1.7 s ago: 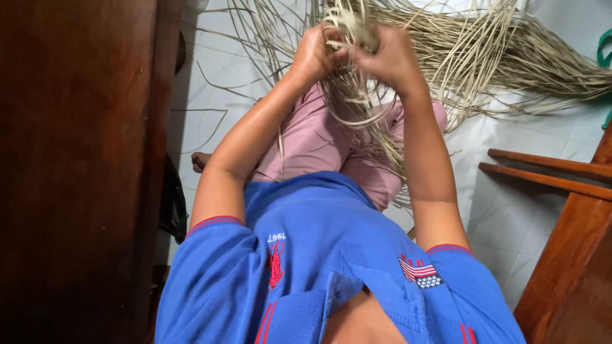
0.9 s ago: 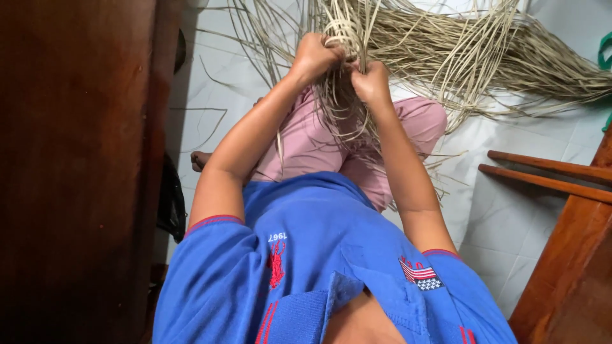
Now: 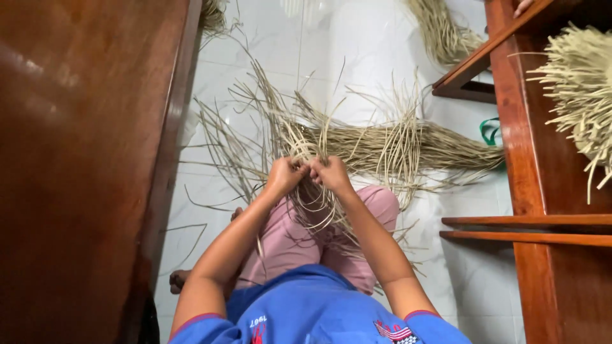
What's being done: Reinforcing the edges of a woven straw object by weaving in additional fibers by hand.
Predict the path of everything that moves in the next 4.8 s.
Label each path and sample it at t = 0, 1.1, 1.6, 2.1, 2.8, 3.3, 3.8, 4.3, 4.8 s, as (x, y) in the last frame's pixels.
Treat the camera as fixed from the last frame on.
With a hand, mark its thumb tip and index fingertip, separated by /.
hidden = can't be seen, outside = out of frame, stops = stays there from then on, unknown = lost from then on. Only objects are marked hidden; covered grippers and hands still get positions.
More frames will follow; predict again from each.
partly woven straw piece with long loose ends: (304, 161) (300, 166) (300, 160) (303, 161) (297, 149) (299, 149) (300, 165) (296, 168) (298, 160)
left hand: (309, 169)/(302, 172) (302, 170)/(294, 170) (305, 168)/(298, 169) (303, 168)/(297, 171) (305, 167)/(298, 164) (296, 167)/(295, 165) (301, 168)/(298, 169) stops
right hand: (312, 163)/(312, 170) (307, 187)/(321, 182) (309, 178)/(318, 182) (304, 169)/(308, 179) (300, 159)/(307, 158) (298, 155)/(310, 158) (309, 183)/(307, 180) (309, 178)/(313, 180) (302, 165)/(301, 168)

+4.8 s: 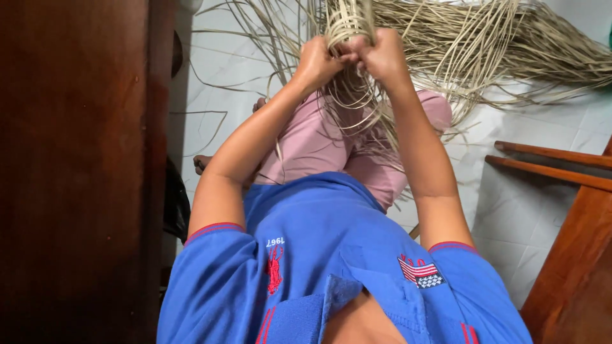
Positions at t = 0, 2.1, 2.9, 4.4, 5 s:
partly woven straw piece with long loose ends: (348, 36) (357, 51) (337, 65) (363, 57) (363, 89)
left hand: (349, 56)/(344, 53) (351, 58)/(357, 48) (287, 1)/(300, 19) (348, 35)/(342, 55) (328, 59)/(349, 94)
right hand: (353, 45)/(351, 50) (338, 144)/(350, 100) (338, 99)/(361, 73) (361, 119)/(344, 123) (351, 138)/(368, 164)

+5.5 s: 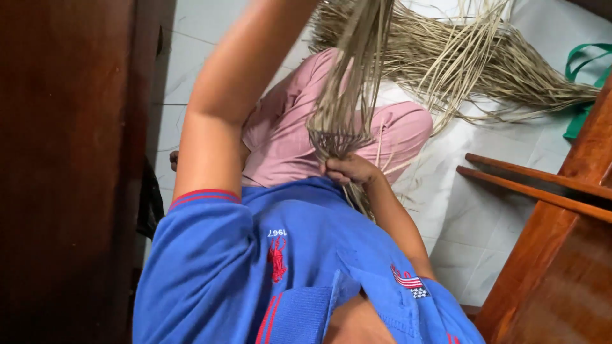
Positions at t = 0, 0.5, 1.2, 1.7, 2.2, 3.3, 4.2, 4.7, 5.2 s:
partly woven straw piece with long loose ends: (339, 136) (335, 65) (338, 67) (351, 54) (351, 54) (351, 54) (359, 88) (363, 58) (363, 58)
single long straw strand: hidden hidden hidden (452, 78) (475, 90) (406, 68) (409, 85) (343, 43) (416, 37)
right hand: (326, 161)/(325, 170) (331, 119)/(320, 126) (395, 220)/(389, 211) (430, 97)/(431, 94) (450, 123)/(449, 125) (415, 71)/(416, 66) (420, 91)/(417, 87) (491, 102)/(489, 99) (513, 65)/(499, 54)

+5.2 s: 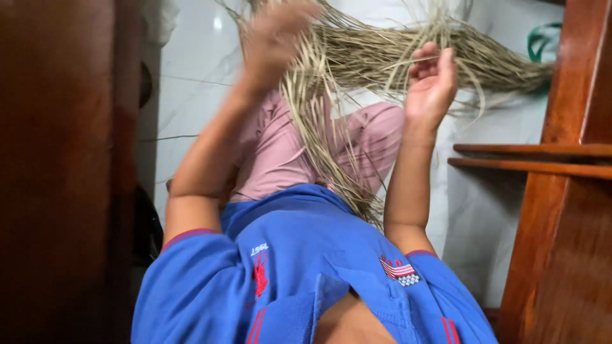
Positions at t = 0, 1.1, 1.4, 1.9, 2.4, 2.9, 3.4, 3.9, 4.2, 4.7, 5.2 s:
partly woven straw piece with long loose ends: (304, 73) (302, 76) (303, 69) (307, 75) (314, 77) (303, 78) (302, 85) (308, 86) (303, 82) (300, 89) (302, 81)
single long straw strand: (354, 46) (281, 82) (288, 63) (302, 72) (307, 73) hidden hidden hidden hidden hidden hidden
left hand: (285, 38)/(294, 7) (205, 56)/(194, 38) (288, 59)/(282, 54) (285, 69)/(282, 78) (298, 75)/(295, 79) (292, 83)/(292, 85) (293, 87)/(293, 90) (290, 87)/(290, 90) (290, 85)/(293, 86) (290, 88)/(291, 92) (291, 92)/(293, 95)
right hand: (451, 54)/(436, 47) (331, 74)/(331, 71) (327, 70)/(327, 65) (368, 67)/(365, 68) (337, 86)/(341, 79) (312, 78)/(292, 68) (294, 91)/(292, 80) (370, 35)/(361, 8) (302, 82)/(303, 78) (296, 92)/(294, 95) (297, 93)/(301, 78)

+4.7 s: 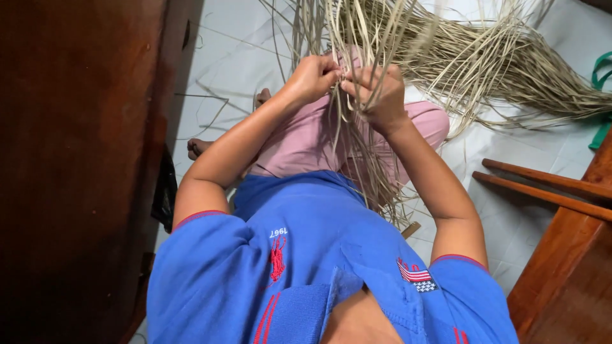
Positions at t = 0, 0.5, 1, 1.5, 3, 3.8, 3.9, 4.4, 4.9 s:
partly woven straw piece with long loose ends: (352, 80) (354, 72) (364, 34) (355, 61) (353, 80) (353, 80) (355, 78) (354, 78) (356, 83)
left hand: (337, 76)/(337, 80) (337, 80)/(338, 84) (350, 40)/(353, 41) (341, 57)/(342, 62) (341, 75)/(347, 72) (340, 78)/(348, 76) (345, 77)/(351, 78) stops
right hand: (345, 82)/(343, 85) (346, 83)/(353, 68) (368, 39)/(376, 34) (367, 57)/(362, 52) (352, 82)/(353, 80) (356, 73)/(358, 80) (358, 62)/(364, 73) (349, 79)/(357, 81) (360, 85)/(361, 85)

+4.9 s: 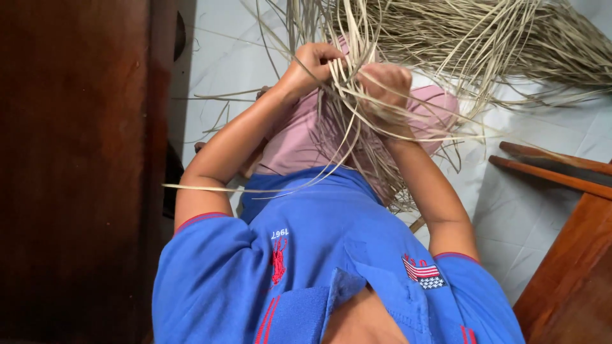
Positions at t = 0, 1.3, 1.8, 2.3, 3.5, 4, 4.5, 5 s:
partly woven straw piece with long loose ends: (350, 71) (354, 77) (353, 81) (352, 74) (352, 48) (354, 58) (362, 52) (360, 50)
left hand: (340, 65)/(344, 64) (342, 74)/(349, 75) (324, 79)/(348, 73) (348, 77)/(346, 73) (350, 49)/(355, 43) (334, 57)/(351, 50) (350, 57)/(359, 53) (349, 56)/(354, 51)
right hand: (354, 72)/(355, 72) (389, 64)/(385, 70) (366, 88)/(374, 71) (358, 67)/(359, 65) (354, 41)/(356, 39) (360, 55)/(360, 54) (361, 51)/(365, 46) (364, 34)/(366, 34)

